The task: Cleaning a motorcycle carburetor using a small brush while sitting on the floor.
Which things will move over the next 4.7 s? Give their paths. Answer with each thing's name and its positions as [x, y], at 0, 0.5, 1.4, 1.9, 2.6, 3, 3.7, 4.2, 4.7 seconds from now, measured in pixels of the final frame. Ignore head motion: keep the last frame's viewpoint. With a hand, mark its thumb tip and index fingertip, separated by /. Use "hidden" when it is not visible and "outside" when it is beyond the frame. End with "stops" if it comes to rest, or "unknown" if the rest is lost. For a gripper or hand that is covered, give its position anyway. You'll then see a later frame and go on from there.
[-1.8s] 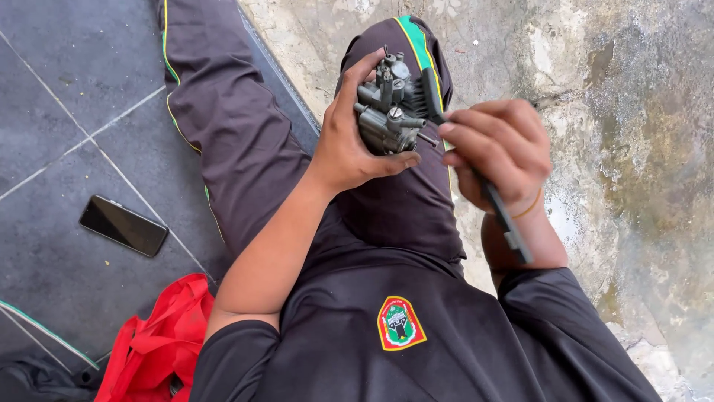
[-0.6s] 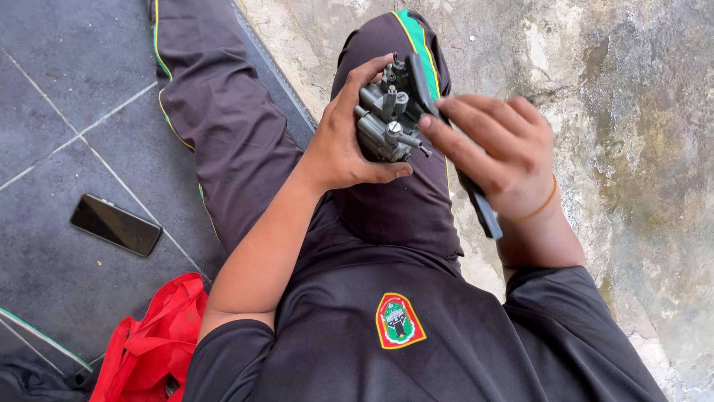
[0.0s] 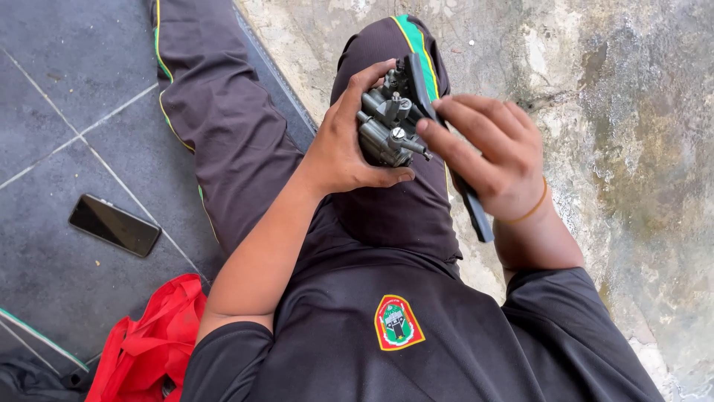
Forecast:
small black brush: [450, 146] [451, 153] [455, 150] [455, 163] [458, 163] [463, 143] [464, 160] [514, 157] [559, 155]
left hand: [414, 173]/[392, 64] [401, 171]/[386, 64] [405, 175]/[388, 66] [404, 176]/[388, 67] [406, 180]/[394, 70] [406, 178]/[393, 69] [403, 170]/[390, 63] [351, 126]/[399, 78] [365, 118]/[390, 77]
right hand: [440, 144]/[423, 125] [434, 141]/[427, 127] [441, 136]/[429, 125] [439, 154]/[426, 142] [439, 152]/[431, 141] [454, 127]/[439, 121] [442, 146]/[434, 135] [496, 146]/[492, 136] [582, 161]/[570, 150]

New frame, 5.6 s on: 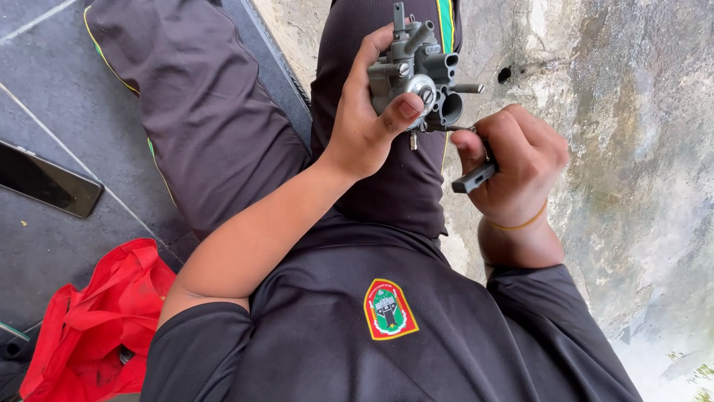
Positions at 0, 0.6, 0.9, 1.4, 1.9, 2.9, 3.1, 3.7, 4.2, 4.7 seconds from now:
gray metal carburetor: [417, 80] [418, 83] [418, 83] [419, 88] [409, 92] [386, 101] [393, 109] [406, 110] [410, 116] [401, 107]
small black brush: [482, 160] [493, 164] [516, 133] [490, 139] [590, 156] [577, 175] [576, 171] [496, 64] [486, 69] [554, 126]
left hand: [415, 100]/[413, 27] [416, 98]/[423, 41] [422, 103]/[422, 39] [423, 104]/[431, 46] [384, 84]/[426, 57] [343, 128]/[409, 47] [352, 142]/[415, 54] [372, 116]/[407, 85] [388, 115]/[410, 95] [377, 117]/[412, 78]
right hand: [460, 135]/[483, 149] [457, 146]/[478, 149] [487, 118]/[502, 114] [472, 106]/[502, 121] [579, 151]/[561, 111] [583, 202]/[598, 177] [584, 197]/[591, 168] [443, 60]/[439, 66] [446, 66]/[450, 83] [658, 117]/[596, 99]

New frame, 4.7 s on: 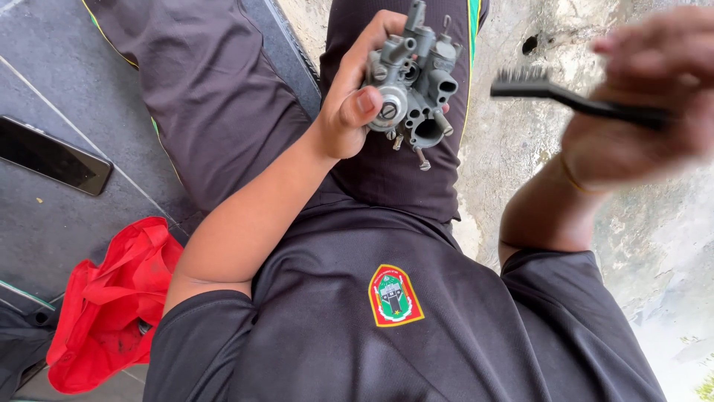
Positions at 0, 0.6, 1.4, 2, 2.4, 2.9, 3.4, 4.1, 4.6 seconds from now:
gray metal carburetor: [411, 85] [404, 76] [397, 75] [403, 89] [403, 95] [403, 100] [409, 105] stops
small black brush: [586, 106] [506, 138] [516, 138] [555, 100] [560, 72] [526, 75] [544, 110] [526, 109] [516, 90]
left hand: [381, 96]/[424, 50] [373, 104]/[408, 37] [365, 107]/[400, 36] [372, 124]/[408, 42] [371, 135]/[412, 47] [366, 136]/[412, 52] [382, 150]/[407, 68] [378, 136]/[406, 80] [378, 122]/[401, 76]
right hand: outside/[638, 74] [528, 144]/[523, 133] [534, 145]/[525, 134] [586, 93]/[570, 97] [593, 66]/[577, 74] [537, 79]/[541, 67] [552, 106]/[551, 106] [514, 105]/[518, 104] [491, 80]/[503, 82]

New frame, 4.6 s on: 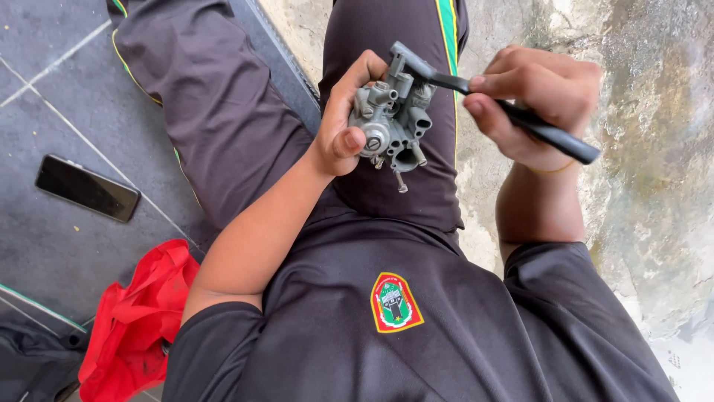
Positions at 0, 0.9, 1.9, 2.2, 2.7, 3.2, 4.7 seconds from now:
gray metal carburetor: [392, 118] [393, 107] [392, 115] [398, 123] [405, 127] [396, 120] [384, 107]
small black brush: [491, 100] [489, 100] [510, 122] [503, 124] [461, 33] [516, 125] [508, 114]
left hand: [359, 137]/[385, 96] [362, 128]/[388, 87] [362, 141]/[390, 95] [373, 153]/[393, 101] [387, 170]/[393, 105] [368, 151]/[391, 98] [343, 125]/[379, 85]
right hand: [466, 93]/[479, 94] [476, 93]/[481, 95] [491, 119]/[499, 115] [472, 114]/[483, 116] [409, 47]/[452, 45] [497, 123]/[502, 114] [505, 114]/[508, 110]

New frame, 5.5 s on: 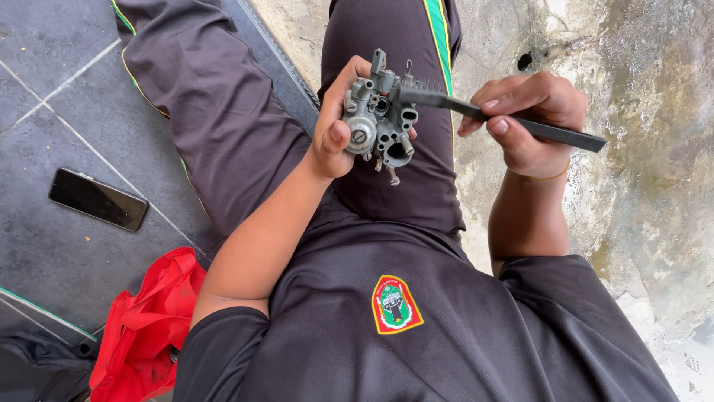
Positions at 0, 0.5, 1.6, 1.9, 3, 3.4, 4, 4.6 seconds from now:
gray metal carburetor: [379, 113] [383, 111] [382, 112] [382, 122] [389, 125] stops
left hand: [343, 134]/[378, 93] [350, 134]/[382, 92] [349, 135]/[379, 92] [351, 146]/[381, 101] [360, 152]/[384, 103] [359, 153]/[388, 101] [363, 157]/[388, 103] [362, 161]/[389, 103]
right hand: [492, 119]/[495, 111] [492, 109]/[495, 105] [508, 124]/[511, 118] [479, 132]/[483, 122] [491, 124]/[489, 110] [487, 121]/[488, 110] [492, 121]/[495, 116] [512, 109]/[511, 107]

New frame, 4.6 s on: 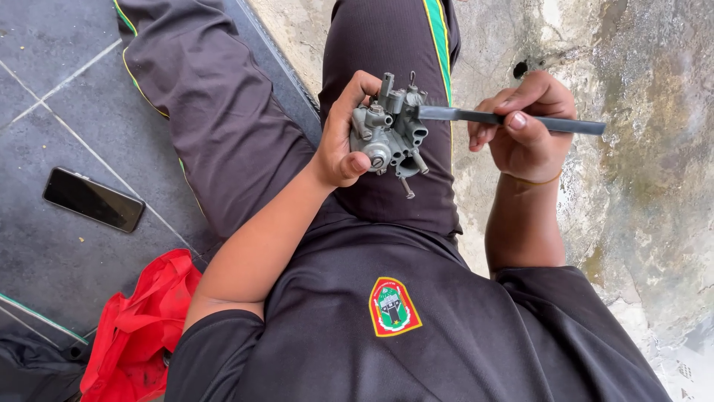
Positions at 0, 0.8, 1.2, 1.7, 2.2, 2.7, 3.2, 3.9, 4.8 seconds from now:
small black brush: [505, 119] [503, 124] [491, 122] [499, 120] [504, 121] [490, 118] [497, 116] [491, 119] [501, 114]
left hand: [362, 163]/[388, 107] [358, 165]/[383, 112] [355, 151]/[385, 99] [356, 152]/[383, 100] [353, 151]/[382, 99] [356, 153]/[380, 101] [356, 151]/[380, 100] [356, 154]/[384, 99] [351, 151]/[381, 100]
right hand: [509, 115]/[508, 113] [504, 124]/[505, 119] [490, 123]/[491, 115] [499, 119]/[501, 112] [506, 119]/[507, 112] [487, 118]/[488, 109] [498, 115]/[499, 108] [491, 118]/[492, 111] [505, 111]/[505, 104]

